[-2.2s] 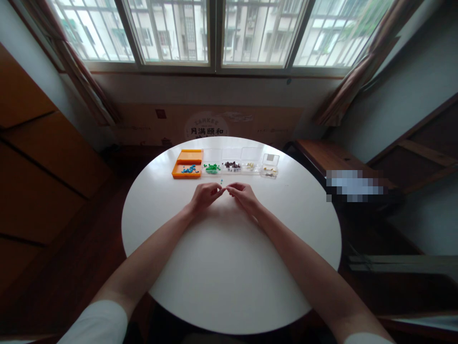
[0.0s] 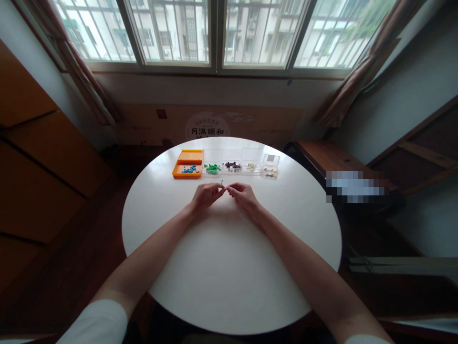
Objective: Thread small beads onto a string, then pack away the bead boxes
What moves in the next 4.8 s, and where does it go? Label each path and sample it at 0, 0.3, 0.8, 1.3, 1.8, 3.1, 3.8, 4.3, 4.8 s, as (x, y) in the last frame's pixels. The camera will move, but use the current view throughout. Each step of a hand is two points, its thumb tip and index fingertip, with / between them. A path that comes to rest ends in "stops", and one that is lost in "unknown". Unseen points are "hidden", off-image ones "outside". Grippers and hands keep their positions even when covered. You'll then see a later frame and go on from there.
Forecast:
right hand: (227, 188)/(226, 189) (248, 172)/(248, 174) (249, 165)/(254, 157) (238, 184)/(239, 185) (240, 183)/(238, 185) (225, 189)/(226, 189) stops

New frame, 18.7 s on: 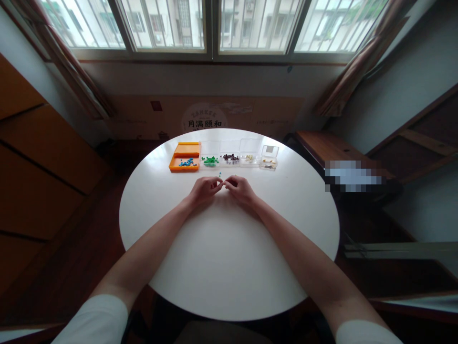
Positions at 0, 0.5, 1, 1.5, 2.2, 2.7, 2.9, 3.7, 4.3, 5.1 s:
right hand: (225, 183)/(224, 186) (225, 184)/(223, 186) (225, 184)/(223, 187) (225, 185)/(223, 187) (225, 184)/(223, 186) (225, 183)/(224, 184) (225, 183)/(224, 184) (224, 182)/(224, 183) (230, 174)/(232, 175) (246, 154)/(248, 149)

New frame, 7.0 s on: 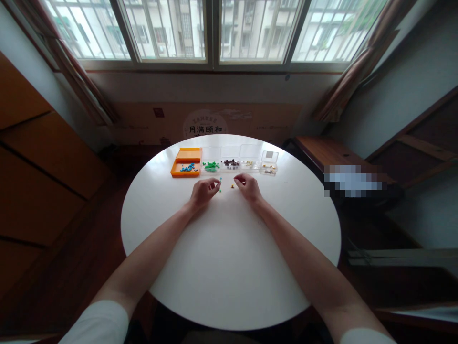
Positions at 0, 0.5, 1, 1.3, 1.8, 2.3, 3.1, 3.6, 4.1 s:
right hand: (235, 180)/(233, 180) (225, 183)/(225, 185) stops

